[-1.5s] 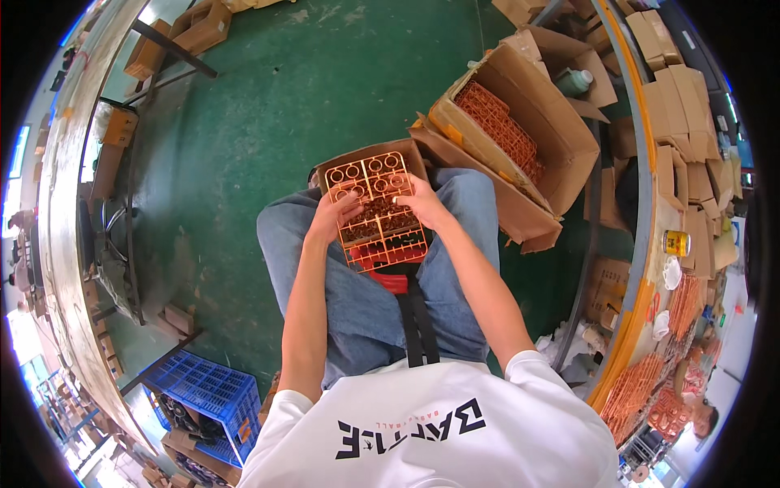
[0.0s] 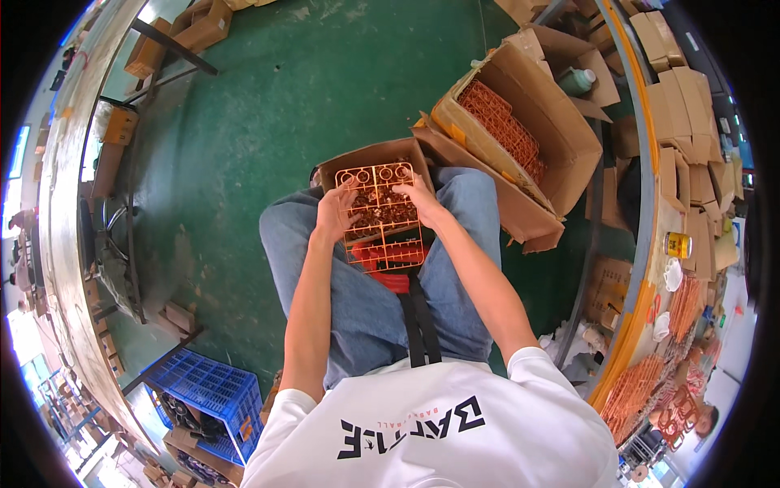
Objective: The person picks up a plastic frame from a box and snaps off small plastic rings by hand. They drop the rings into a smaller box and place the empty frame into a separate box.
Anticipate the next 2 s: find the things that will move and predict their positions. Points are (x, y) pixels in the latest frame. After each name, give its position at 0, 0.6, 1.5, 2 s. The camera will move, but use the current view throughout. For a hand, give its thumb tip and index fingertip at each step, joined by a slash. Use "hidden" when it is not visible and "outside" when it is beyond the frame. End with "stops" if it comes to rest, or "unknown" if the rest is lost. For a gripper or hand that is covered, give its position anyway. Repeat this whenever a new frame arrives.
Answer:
orange plastic frame with rings: (380, 216) (388, 237) (382, 234) (377, 228)
left hand: (342, 187)/(353, 178) (358, 194)/(357, 192) (352, 193)/(352, 187) (346, 180)/(342, 179)
right hand: (396, 187)/(400, 175) (388, 183)/(389, 182) (382, 178)/(380, 182) (384, 164)/(380, 157)

